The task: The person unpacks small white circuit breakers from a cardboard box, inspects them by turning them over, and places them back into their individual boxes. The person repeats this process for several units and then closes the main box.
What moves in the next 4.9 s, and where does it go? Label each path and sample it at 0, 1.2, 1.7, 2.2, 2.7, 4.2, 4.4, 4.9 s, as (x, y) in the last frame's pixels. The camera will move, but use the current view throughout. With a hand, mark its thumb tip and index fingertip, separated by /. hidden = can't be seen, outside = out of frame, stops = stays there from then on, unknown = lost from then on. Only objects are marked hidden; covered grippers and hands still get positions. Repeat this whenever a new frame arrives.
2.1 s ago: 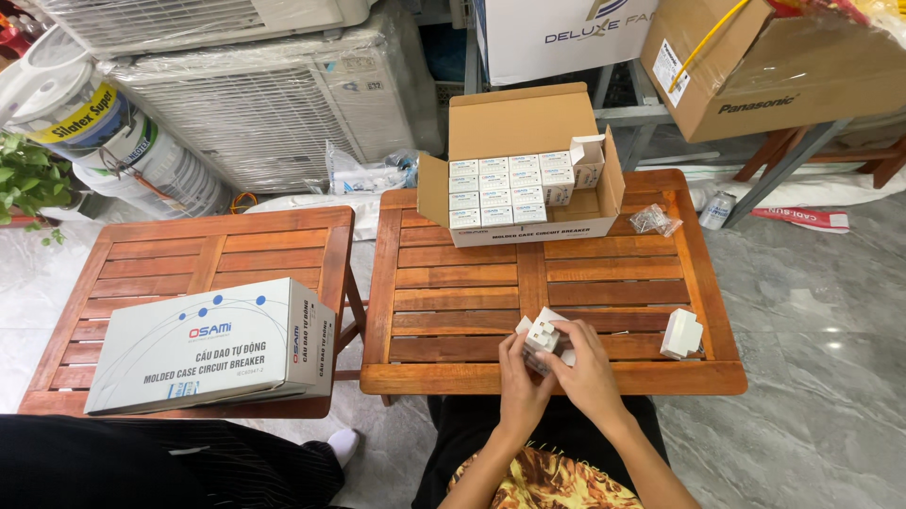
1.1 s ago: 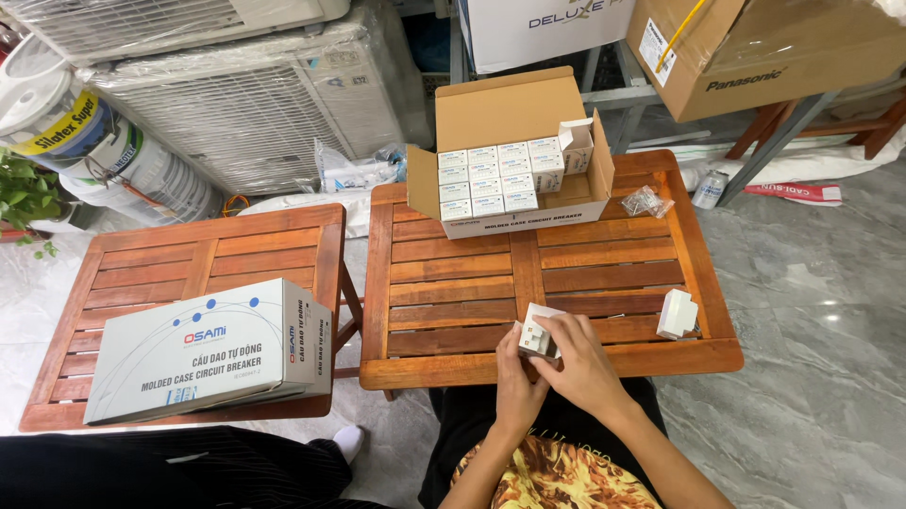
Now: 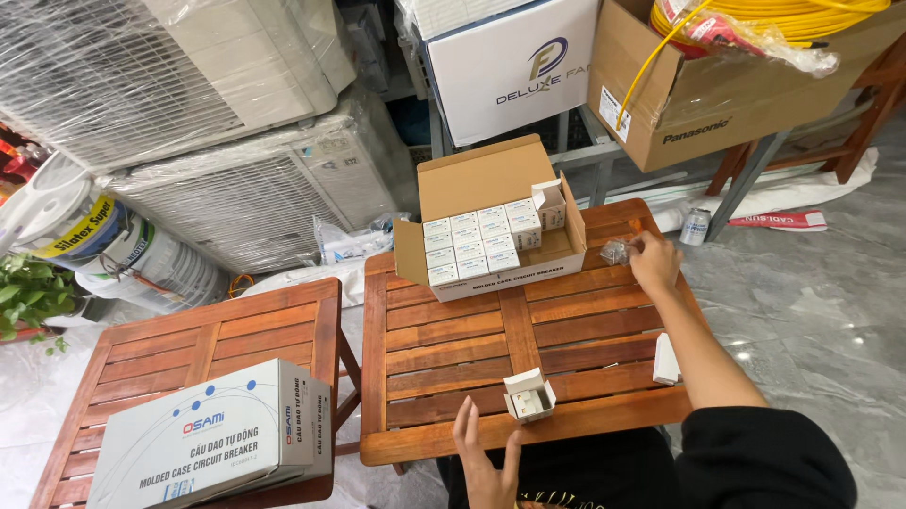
small white breaker box: (529, 399) (529, 399) (532, 405) (531, 399) (534, 401) (538, 404) (542, 397) (547, 231)
small clear bag of screws: (617, 252) (525, 366) (530, 403) (530, 404) (536, 406) hidden hidden hidden
left hand: (516, 432)/(474, 401) (513, 362)/(529, 355) (512, 406)/(511, 392) (526, 427)/(521, 404) (526, 427)/(524, 411) (541, 420)/(533, 404) (547, 411)/(546, 385) (553, 245)/(545, 220)
right hand: (630, 245)/(629, 244) (548, 368)/(536, 361) (545, 393)/(541, 391) (548, 394)/(549, 403) (563, 416)/(553, 403) (554, 420)/(546, 415) (558, 413)/(554, 378) (588, 383)/(590, 355)

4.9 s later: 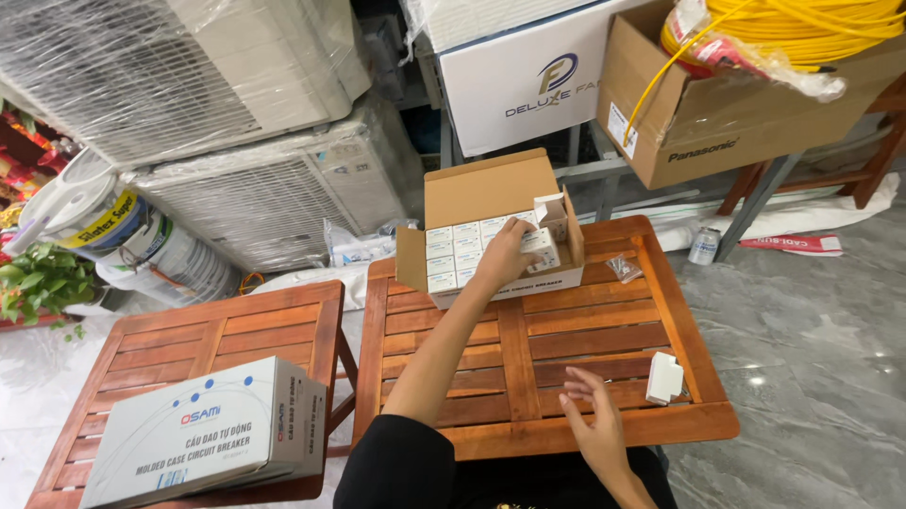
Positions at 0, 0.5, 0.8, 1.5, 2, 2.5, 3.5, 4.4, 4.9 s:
small white breaker box: (537, 243) (533, 253) (535, 251) (522, 261) stops
white circuit breaker: (664, 379) (664, 379) (664, 379) (621, 359) (517, 373) (511, 383) (503, 382) stops
left hand: (541, 258)/(535, 232) (524, 259)/(532, 243) (533, 255)/(540, 238) (576, 375)/(579, 347) (497, 374)/(512, 352) (489, 382)/(509, 355) (479, 380)/(497, 358) stops
right hand: (564, 393)/(568, 367) (589, 406)/(591, 384) (634, 393)/(645, 373) (609, 375)/(642, 346) (518, 407)/(522, 365) (506, 393)/(505, 371) (495, 410)/(490, 373) (500, 411)/(502, 372) (500, 410)/(504, 374)

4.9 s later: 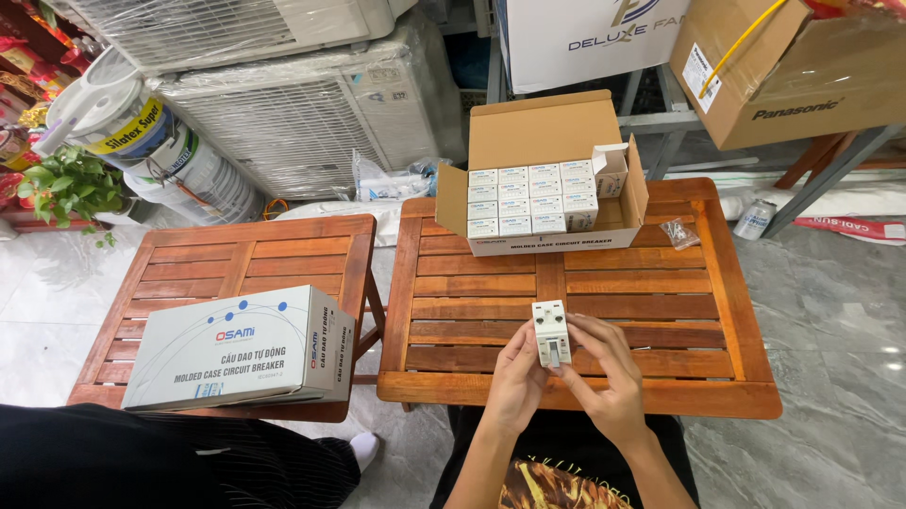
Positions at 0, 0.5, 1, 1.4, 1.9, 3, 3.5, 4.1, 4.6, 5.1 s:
white circuit breaker: (551, 334) (557, 341) (556, 338) (565, 329) (574, 341) (566, 342) (578, 339) (590, 359) (574, 353) (566, 348)
left hand: (532, 333)/(553, 314) (540, 334)/(559, 321) (549, 342)/(539, 313) (579, 371)/(537, 302) (575, 376)/(555, 320) (574, 371)/(542, 316) (587, 377)/(559, 314) (574, 370)/(577, 344) (578, 374)/(561, 319) (556, 343)/(553, 325)
right hand: (556, 363)/(567, 328) (581, 351)/(567, 320) (576, 354)/(582, 316) (592, 344)/(587, 316) (596, 344)/(589, 316) (580, 362)/(577, 322) (601, 348)/(582, 326) (603, 350)/(586, 338) (592, 353)/(592, 358) (585, 346)/(582, 341)

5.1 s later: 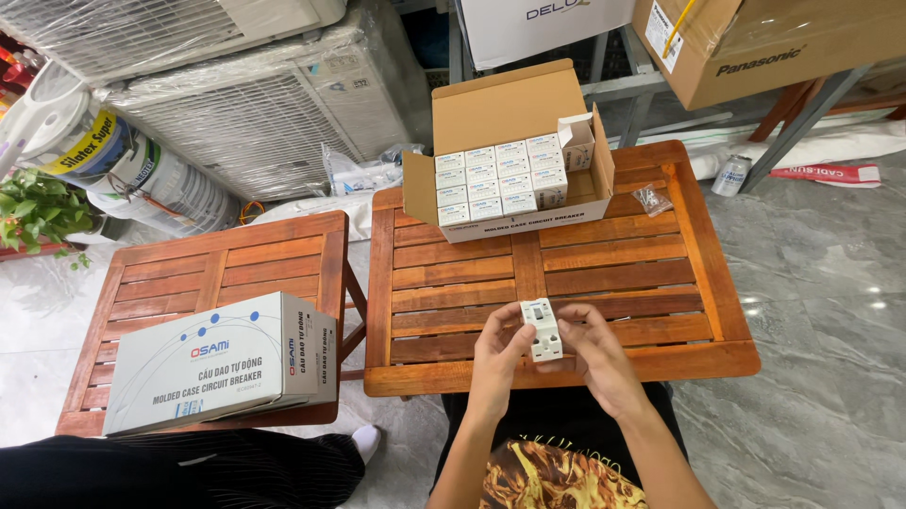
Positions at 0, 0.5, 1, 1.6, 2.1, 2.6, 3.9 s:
white circuit breaker: (542, 329) (631, 318) (681, 351) (588, 308) (567, 313) (549, 327) (553, 334)
small white breaker box: (576, 143) (576, 143) (587, 135) (557, 292) (550, 329) stops
left hand: (531, 326)/(527, 307) (608, 237)/(606, 220) (573, 135)/(577, 129) (545, 326)/(560, 299) (539, 345)/(540, 324) (539, 347)/(538, 311) (548, 348)/(549, 334)
right hand: (561, 325)/(558, 320) (632, 314)/(630, 306) (685, 352)/(684, 332) (604, 316)/(600, 291) (563, 326)/(578, 298) (551, 348)/(552, 316) (568, 347)/(573, 337)

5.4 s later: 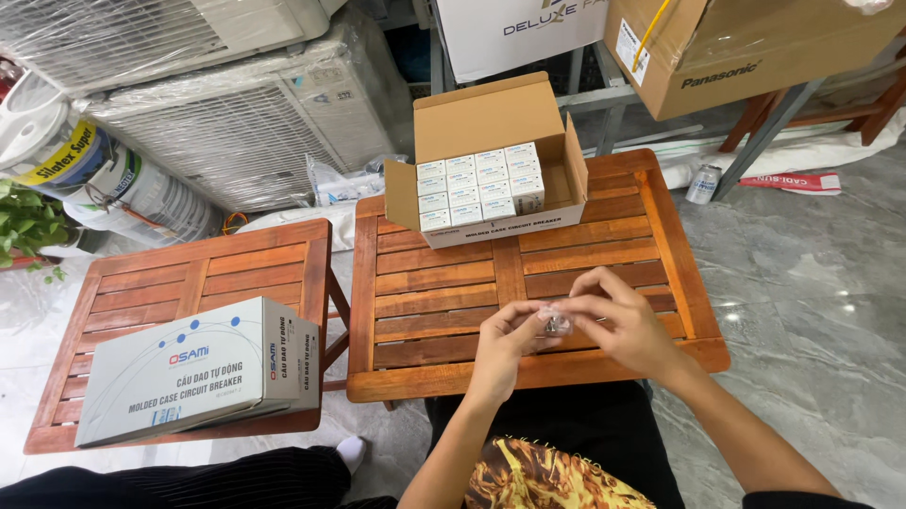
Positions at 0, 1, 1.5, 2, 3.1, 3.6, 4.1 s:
small clear bag of screws: (553, 320) (539, 334) (542, 332) (545, 330) hidden hidden hidden
left hand: (548, 313)/(550, 304) (530, 352)/(523, 332) (529, 349)/(525, 326) (530, 349)/(528, 327) (540, 352)/(528, 336) (537, 345)/(537, 341) (531, 339)/(530, 320)
right hand: (568, 316)/(555, 308) (553, 322)/(551, 320) (553, 323)/(552, 327) (569, 337)/(565, 317) (551, 342)/(554, 327) (553, 339)/(547, 334) (552, 333)/(545, 309)

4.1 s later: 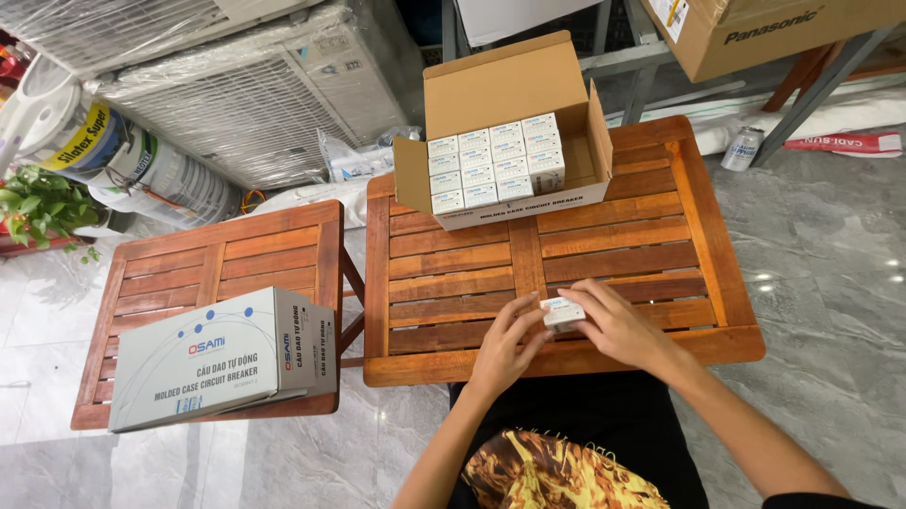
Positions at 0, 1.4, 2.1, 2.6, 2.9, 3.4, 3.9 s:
small white breaker box: (562, 312) (549, 236) (549, 236) (549, 236) (549, 236) (549, 236) hidden
Osami cardboard carton: (511, 164) (516, 153) (508, 159) (523, 222) (521, 213) (521, 215) (516, 227)
left hand: (549, 330)/(548, 310) (464, 210)/(452, 186) (444, 172)/(423, 150) (454, 243)/(429, 208) (450, 205)/(406, 152) (459, 210)/(429, 163) (452, 264)/(445, 225)
right hand: (572, 322)/(564, 298) (630, 143)/(632, 123) (564, 148)/(586, 119) (586, 224)/(606, 184) (577, 179)/(601, 118) (576, 188)/(606, 135) (588, 248)/(591, 190)

